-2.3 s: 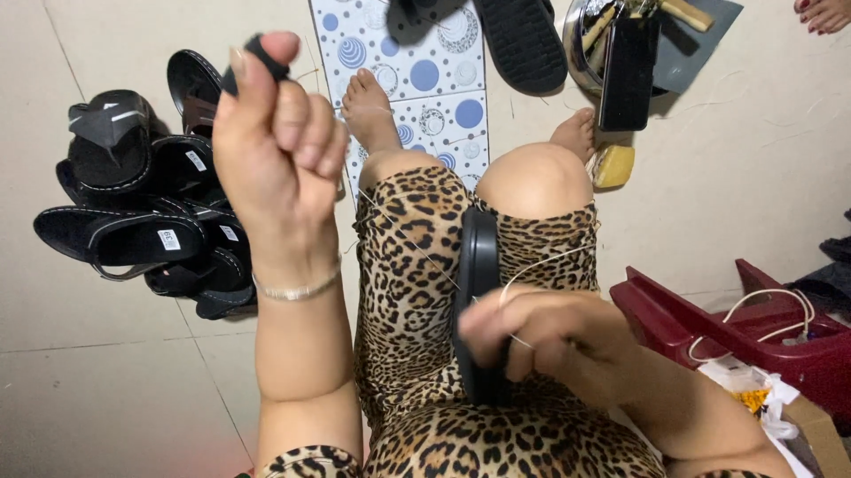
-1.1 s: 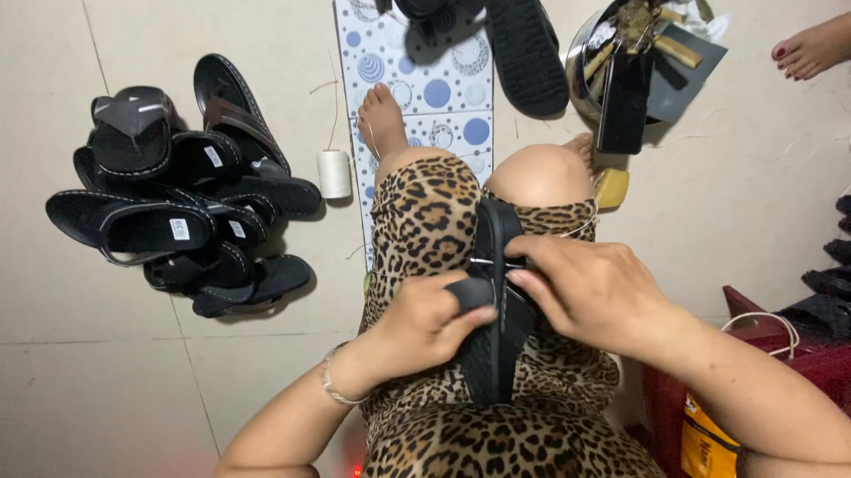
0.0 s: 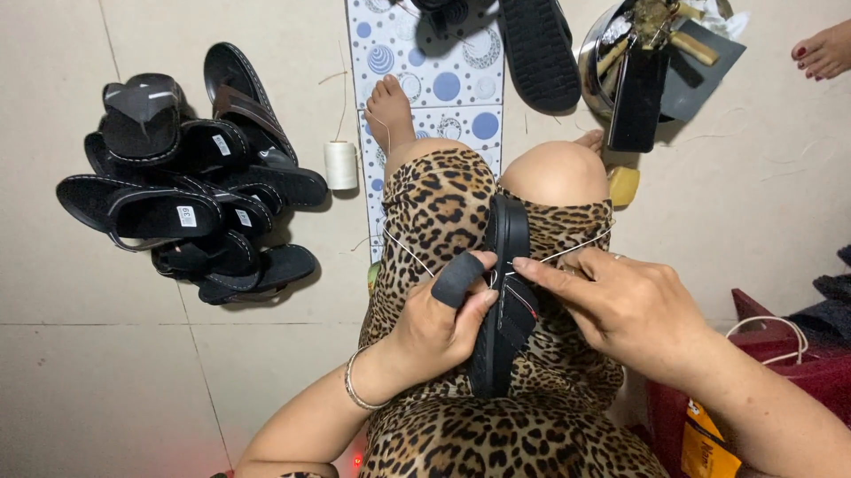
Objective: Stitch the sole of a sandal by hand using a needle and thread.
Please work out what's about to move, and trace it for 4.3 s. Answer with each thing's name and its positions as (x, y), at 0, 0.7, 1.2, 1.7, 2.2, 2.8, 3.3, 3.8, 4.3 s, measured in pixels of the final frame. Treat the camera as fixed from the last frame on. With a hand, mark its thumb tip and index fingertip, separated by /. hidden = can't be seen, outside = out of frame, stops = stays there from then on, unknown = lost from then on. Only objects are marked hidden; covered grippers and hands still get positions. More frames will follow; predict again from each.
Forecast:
black sandal with partly stitched sole: (503, 295) (509, 291) (509, 291) (509, 291) (509, 291) (509, 291) (505, 296) (501, 261) (502, 325)
stitching awl with hooked needle: (529, 274) (673, 289) (643, 261) (579, 262) (604, 245) (647, 216) (557, 290) (537, 277) (608, 309)
white stitching thread: (558, 252) (561, 277) (554, 261) (534, 259) (560, 252) (532, 255) (552, 224) stops
left hand: (489, 294)/(485, 259) (466, 269)/(461, 216) (451, 258)/(443, 222) (461, 256)/(462, 229) (475, 305)/(498, 307) (366, 14)/(402, 29) (480, 326)/(449, 334) (516, 334)/(478, 339) (491, 312)/(489, 255)
right hand: (574, 295)/(523, 265) (676, 305)/(641, 254) (621, 272)/(617, 273) (587, 286)/(558, 252) unknown

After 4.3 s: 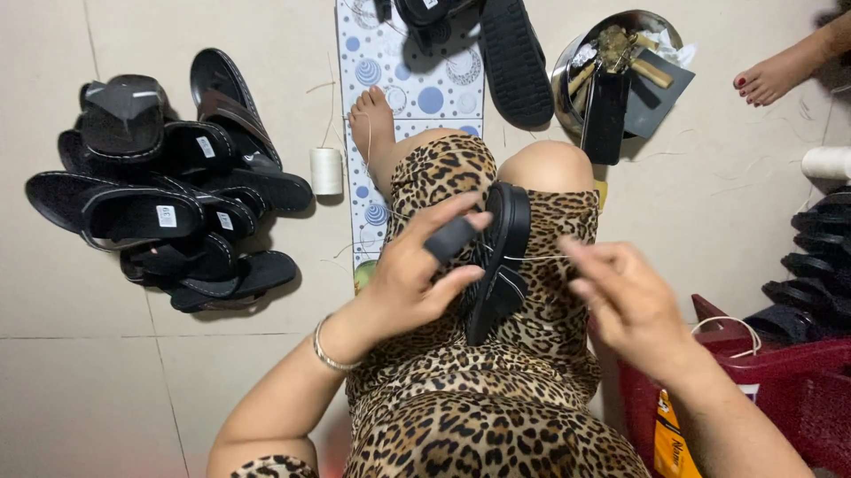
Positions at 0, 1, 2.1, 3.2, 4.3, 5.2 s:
stitching awl with hooked needle: (585, 272) (524, 271) (560, 290) (569, 324) (533, 259) (593, 257)
white stitching thread: (535, 259) (484, 271) (502, 282) (539, 228) (487, 261) (505, 248)
left hand: (481, 268)/(481, 212) (481, 271)/(481, 264) (510, 361)/(499, 366) (465, 59)/(499, 73) (492, 280)/(478, 236) (518, 299)/(510, 316)
right hand: (581, 284)/(573, 240) (526, 278)/(527, 247) (541, 287)/(524, 287) (580, 280)/(553, 316) (525, 269)/(519, 252) (574, 268)/(566, 283)

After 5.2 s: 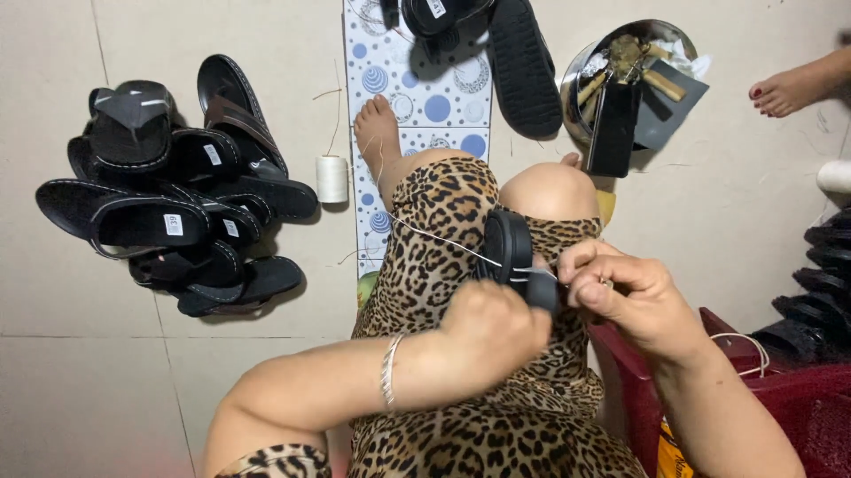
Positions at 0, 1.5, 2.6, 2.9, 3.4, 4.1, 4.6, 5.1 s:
black sandal with partly stitched sole: (505, 259) (505, 259) (505, 259) (505, 259) (505, 259) (493, 277) (505, 275) (489, 292)
stitching awl with hooked needle: (602, 284) (632, 285) (666, 220) (647, 256) (606, 244) (545, 288) (545, 281) (644, 316)
white stitching thread: (512, 270) (542, 291) (540, 254) (544, 273) (532, 244) (550, 267) (497, 270) (537, 299)
left hand: (525, 324)/(517, 341) (481, 279)/(481, 246) (464, 264)/(474, 247) (501, 289)/(503, 300) (408, 103)/(438, 118) (500, 297)/(491, 241) (472, 312)/(479, 297) (449, 291)/(433, 277)
right hand: (582, 296)/(575, 310) (612, 290)/(589, 269) (655, 198)/(640, 202) (631, 248)/(630, 215) (581, 253)/(569, 296) (569, 302)/(523, 283) (537, 300)/(534, 264) (636, 323)/(608, 292)

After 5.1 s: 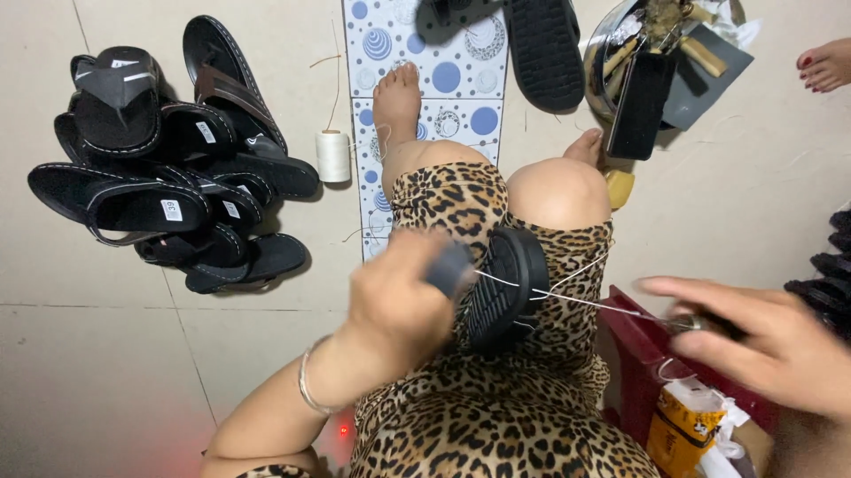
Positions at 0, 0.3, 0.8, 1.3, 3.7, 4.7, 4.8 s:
black sandal with partly stitched sole: (507, 288) (507, 288) (507, 288) (507, 288) (507, 288) (528, 260) (527, 258)
stitching awl with hooked needle: (689, 323) (639, 306) (680, 299) (670, 287) (757, 234) (602, 313) (590, 304)
white stitching thread: (565, 296) (525, 278) (642, 302) (655, 311) (601, 287) (606, 344) (606, 344)
left hand: (469, 296)/(451, 278) (545, 307)/(535, 338) (583, 447)/(544, 430) outside/(560, 445) (305, 108)/(289, 135) (523, 317)/(529, 223) (521, 310)/(530, 221)
right hand: (677, 329)/(647, 290) (636, 308)/(626, 329) (634, 322)/(619, 302) (644, 301)/(621, 281) (706, 213)/(702, 200) (607, 323)/(593, 299) (598, 318)/(579, 293)

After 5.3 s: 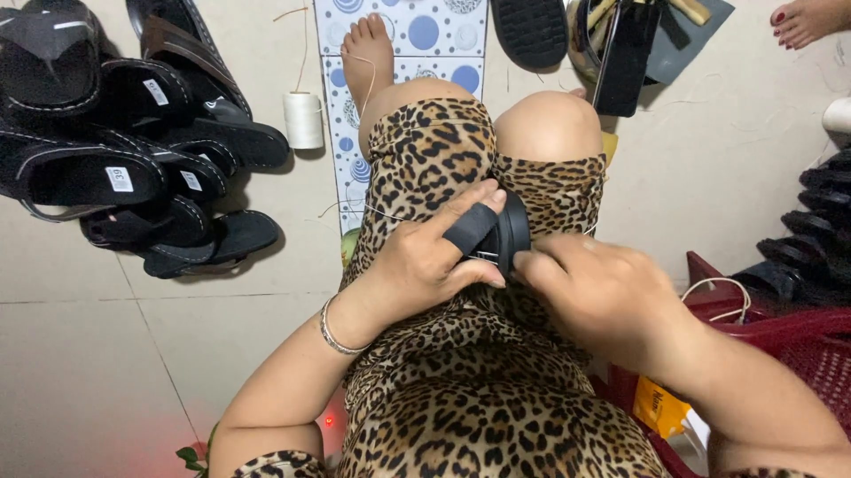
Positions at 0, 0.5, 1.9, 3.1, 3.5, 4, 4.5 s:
black sandal with partly stitched sole: (503, 232) (507, 233) (511, 253) (511, 253) (511, 253) (504, 232) (503, 231)
stitching awl with hooked needle: (523, 266) (543, 265) (584, 302) (600, 301) (612, 252) (551, 262) (521, 248)
white stitching thread: (485, 256) (497, 262) (488, 265) (518, 285) (550, 260) (557, 244) (557, 244)
left hand: (509, 282)/(497, 195) (493, 288)/(486, 288) (505, 346)/(485, 333) (331, 139)/(358, 159) (388, 200)/(397, 182) (507, 281)/(510, 200) (511, 271)/(497, 206)
right hand: (549, 282)/(530, 262) (535, 278)/(534, 243) (545, 310)/(517, 300) (609, 245)/(592, 266) (611, 271)/(606, 229) (594, 279)/(533, 248) (539, 266)/(538, 258)

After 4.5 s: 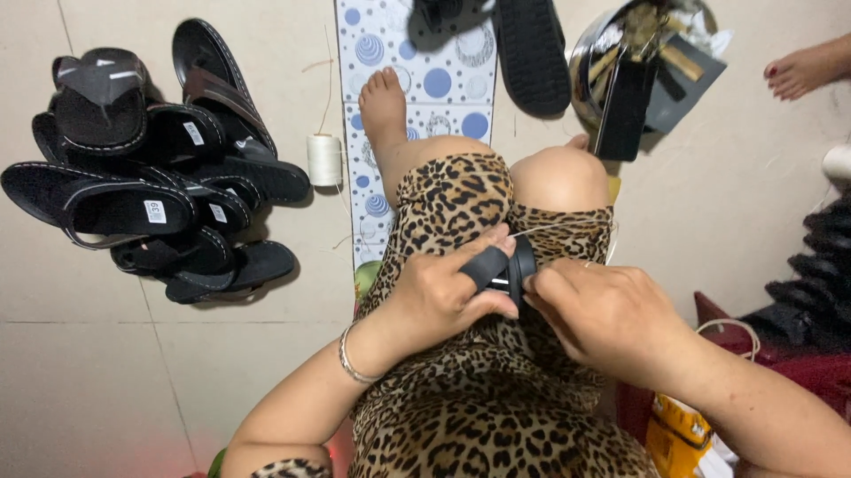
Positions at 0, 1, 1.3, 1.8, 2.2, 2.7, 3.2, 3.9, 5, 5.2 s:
stitching awl with hooked needle: (531, 287) (617, 292) (635, 298) (666, 280) (657, 289) (615, 341) outside (618, 232) (597, 295) (574, 296)
white stitching thread: (545, 231) (537, 280) (568, 302) (582, 318) (586, 290) (562, 339) (560, 275) (561, 270) (688, 306) (688, 306)
left hand: (521, 309)/(508, 249) (534, 320)/(521, 347) (547, 362)/(494, 360) (515, 352)/(511, 259) (466, 306)/(469, 271) (530, 391)/(498, 397) (477, 307)/(460, 316) (345, 133)/(385, 137) (323, 181)/(291, 201) (454, 258)/(443, 205)
right hand: (547, 305)/(546, 297) (600, 306)/(588, 316) (601, 312)/(587, 281) (645, 288)/(618, 276) (621, 295)/(611, 270) (566, 343)/(545, 335) (827, 156)/(834, 147) (593, 248)/(578, 304) (595, 306)/(587, 270) (586, 308)/(559, 286)

